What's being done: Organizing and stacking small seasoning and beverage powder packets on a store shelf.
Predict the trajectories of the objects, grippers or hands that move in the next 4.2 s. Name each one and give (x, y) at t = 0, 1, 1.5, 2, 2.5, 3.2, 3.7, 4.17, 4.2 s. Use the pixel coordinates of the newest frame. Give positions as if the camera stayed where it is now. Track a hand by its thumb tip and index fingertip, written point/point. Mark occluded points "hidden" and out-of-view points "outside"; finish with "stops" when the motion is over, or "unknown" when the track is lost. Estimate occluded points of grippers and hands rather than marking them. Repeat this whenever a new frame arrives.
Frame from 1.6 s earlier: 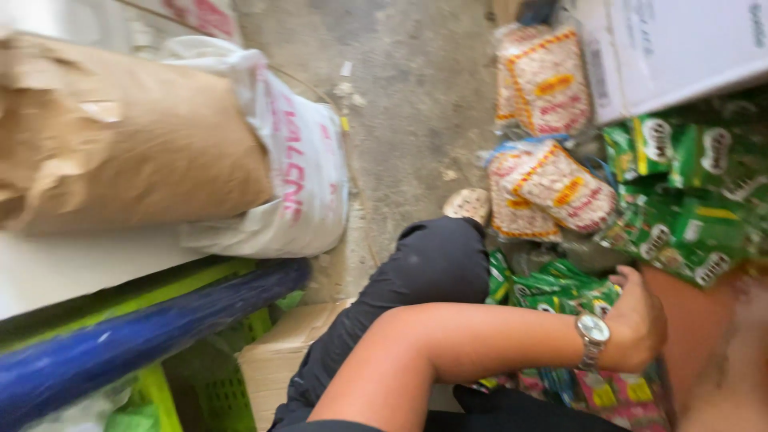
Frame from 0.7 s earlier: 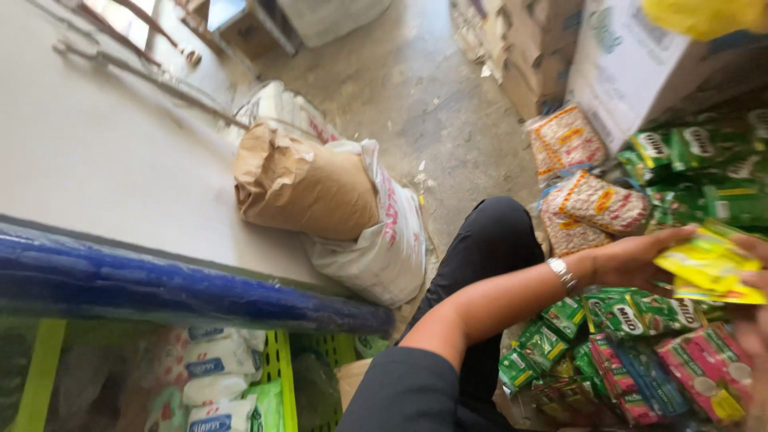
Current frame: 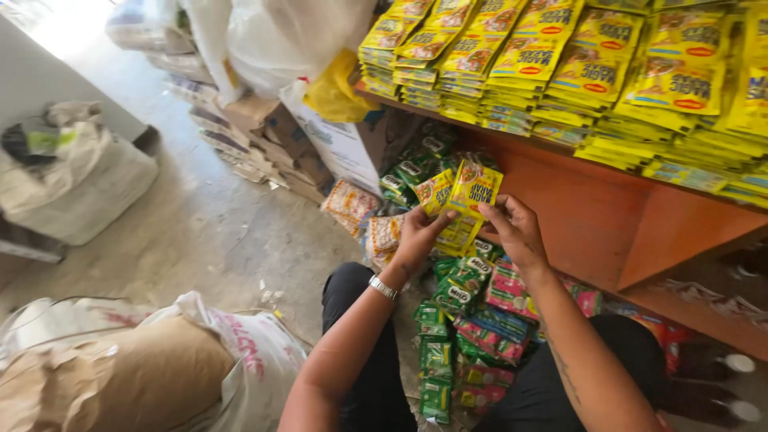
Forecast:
small bunch of yellow Magic Sarap packets: (463, 202) (504, 213) (495, 231) (611, 119) (632, 70) (578, 67) stops
left hand: (450, 213)/(452, 205) (497, 234)/(516, 228) (479, 236)/(493, 229) (581, 152)/(599, 120) (647, 20)/(656, 22) (593, 48)/(603, 21) (512, 331)/(505, 339) (328, 322)/(330, 318) (305, 327)/(307, 324)
right hand: (483, 209)/(482, 203) (499, 227)/(503, 213) (500, 230)/(506, 211) (619, 133)/(691, 81) (681, 22)/outside (604, 102)/(620, 33) (508, 294)/(500, 287) (610, 319)/(606, 310) (634, 324)/(630, 315)

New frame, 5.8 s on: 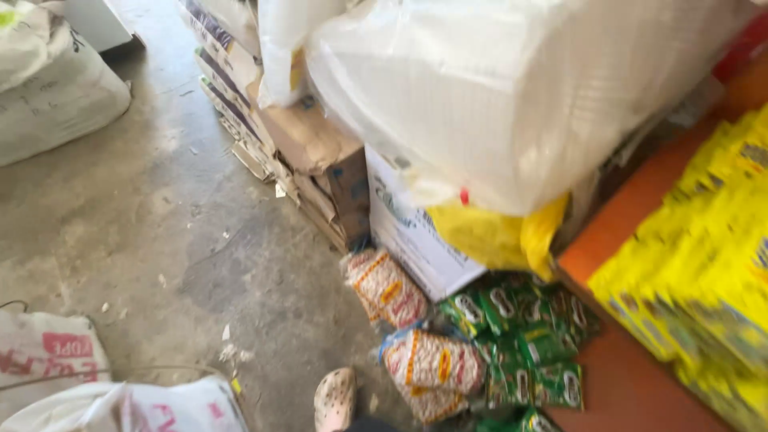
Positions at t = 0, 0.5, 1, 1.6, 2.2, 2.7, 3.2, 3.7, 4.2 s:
stack of yellow Magic Sarap packets: (712, 207) (712, 207) (712, 207) (712, 207) (712, 207) (712, 207) (751, 209) outside outside

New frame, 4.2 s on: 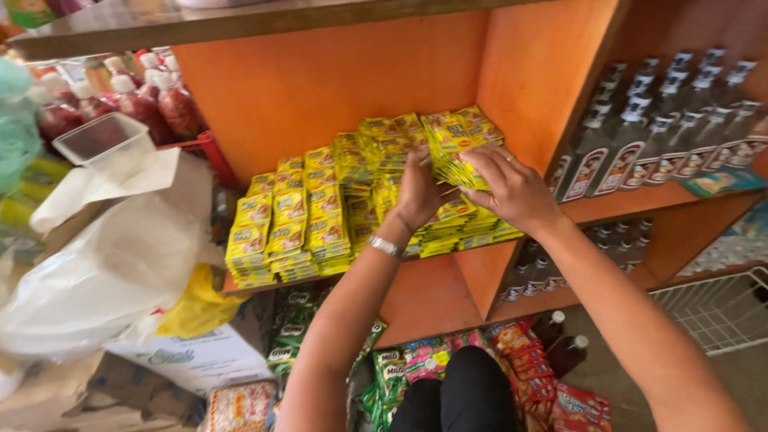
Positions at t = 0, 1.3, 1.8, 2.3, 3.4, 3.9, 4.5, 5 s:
stack of yellow Magic Sarap packets: (462, 144) (494, 160) stops
stack of yellow Magic Sarap packets: (325, 217) (325, 217) (325, 217) (322, 210) (348, 197) (438, 165) (459, 158) (463, 160)
left hand: (424, 151)/(453, 155) (462, 231)/(444, 188) (283, 245)/(268, 225) (300, 270)/(294, 255) (319, 249)/(333, 239) (415, 157)/(438, 157) (466, 159)/(437, 152) (477, 170)/(442, 152)
right hand: (463, 189)/(467, 154) (484, 209)/(481, 161) (327, 277)/(304, 226) (325, 254)/(318, 217) (348, 224)/(347, 186) (454, 207)/(437, 175) (462, 219)/(475, 160) (478, 197)/(491, 167)

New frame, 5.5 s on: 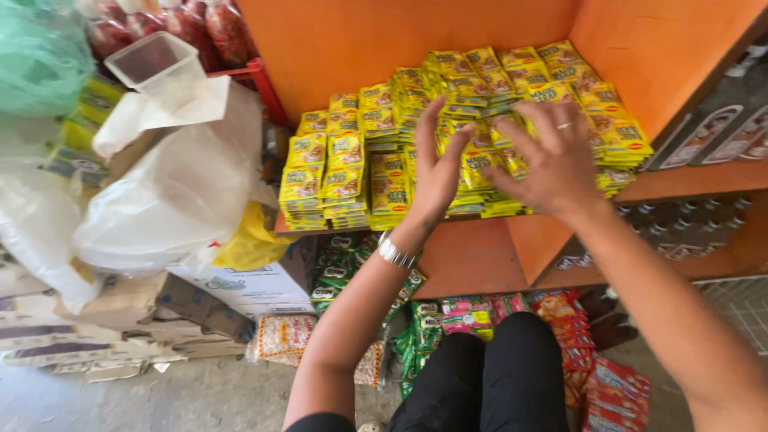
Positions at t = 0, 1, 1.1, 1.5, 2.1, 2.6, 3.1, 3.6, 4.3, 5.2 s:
stack of yellow Magic Sarap packets: (343, 167) (364, 182) (382, 182) (453, 150) (531, 105) (517, 108) (523, 121) stops
left hand: (466, 133)/(441, 102) (342, 220)/(355, 205) (347, 215)/(353, 199) (415, 155)/(430, 147) (509, 130)/(500, 105) (522, 128)/(509, 102) (528, 117)/(507, 92) (528, 126)/(512, 94) (267, 215)/(254, 203) (282, 225)/(281, 212)
right hand: (485, 169)/(505, 119) (367, 205)/(373, 169) (380, 202)/(388, 166) (466, 210)/(450, 167) (524, 182)/(521, 128) (529, 169)/(534, 115) (537, 174)/(552, 110) (537, 172)/(545, 126) (360, 227)/(335, 175) (314, 209)/(306, 191)

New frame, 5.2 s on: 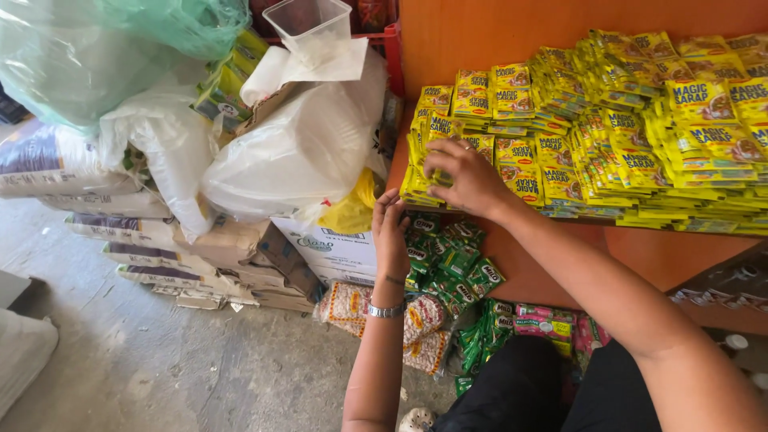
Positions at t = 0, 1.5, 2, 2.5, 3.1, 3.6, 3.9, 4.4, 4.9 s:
stack of yellow Magic Sarap packets: (427, 156) outside outside stops
thin stack of yellow Magic Sarap packets: hidden (426, 168) (426, 168) (426, 168) (426, 168) (414, 182) (405, 199) (671, 79) (733, 67)
left hand: (397, 204)/(397, 191) outside/(739, 94) outside/(739, 92) (681, 120)/(679, 71) (412, 178)/(403, 164) (383, 175)/(391, 179) (381, 183)/(380, 179) (648, 60)/(621, 35) (714, 54)/(690, 36)
right hand: (435, 194)/(433, 175) (758, 80)/(742, 69) (761, 108)/(732, 69) (694, 84)/(666, 58) (438, 231)/(421, 169) (415, 206)/(402, 189) (422, 220)/(404, 206) (697, 132)/(691, 91) outside

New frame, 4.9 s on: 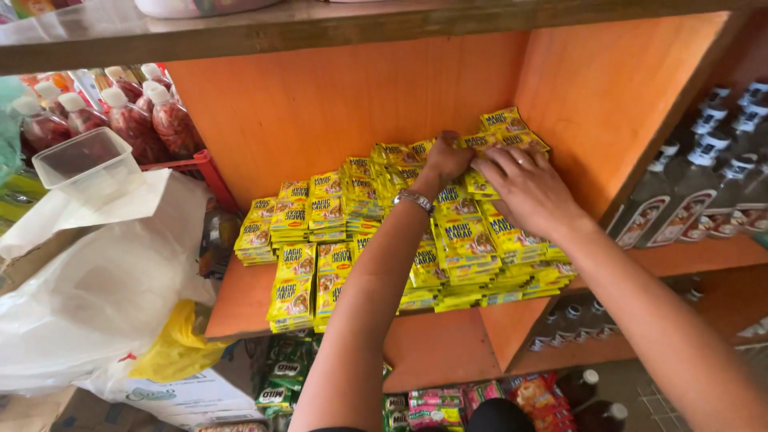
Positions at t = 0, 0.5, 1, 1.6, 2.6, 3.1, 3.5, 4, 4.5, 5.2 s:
thin stack of yellow Magic Sarap packets: (480, 162) (470, 140) (475, 147) (466, 140) stops
thin stack of yellow Magic Sarap packets: (293, 283) (293, 283) (293, 283) (293, 283) (271, 327) (304, 298) (328, 262) (302, 252) (360, 201) (437, 144)
left hand: (472, 150)/(456, 137) (460, 123)/(460, 133) (453, 114)/(461, 108) (243, 248)/(276, 244) (257, 320)/(255, 304) (263, 269)/(289, 265) (266, 276)/(282, 272) (267, 309)/(275, 313) (344, 190)/(372, 193) (419, 132)/(419, 149)
right hand: (501, 201)/(480, 161) (496, 172)/(476, 154) (504, 183)/(478, 150) (303, 336)/(279, 284) (280, 359)/(256, 344) (316, 329)/(288, 310) (337, 324)/(332, 251) (306, 315)/(305, 228) (379, 232)/(352, 206) (451, 162)/(436, 143)

